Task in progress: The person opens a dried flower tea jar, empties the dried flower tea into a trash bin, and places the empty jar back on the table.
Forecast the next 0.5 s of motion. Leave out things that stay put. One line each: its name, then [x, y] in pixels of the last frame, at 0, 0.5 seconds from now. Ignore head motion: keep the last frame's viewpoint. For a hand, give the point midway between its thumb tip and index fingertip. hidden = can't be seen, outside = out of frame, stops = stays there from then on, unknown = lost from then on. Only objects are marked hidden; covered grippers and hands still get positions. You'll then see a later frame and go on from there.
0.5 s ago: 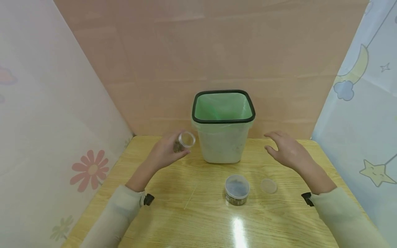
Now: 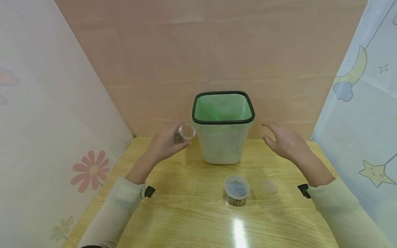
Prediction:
small clear open jar of dried flower tea: [185, 133] [186, 124]
left hand: [190, 134] [191, 124]
right hand: [267, 131] [258, 122]

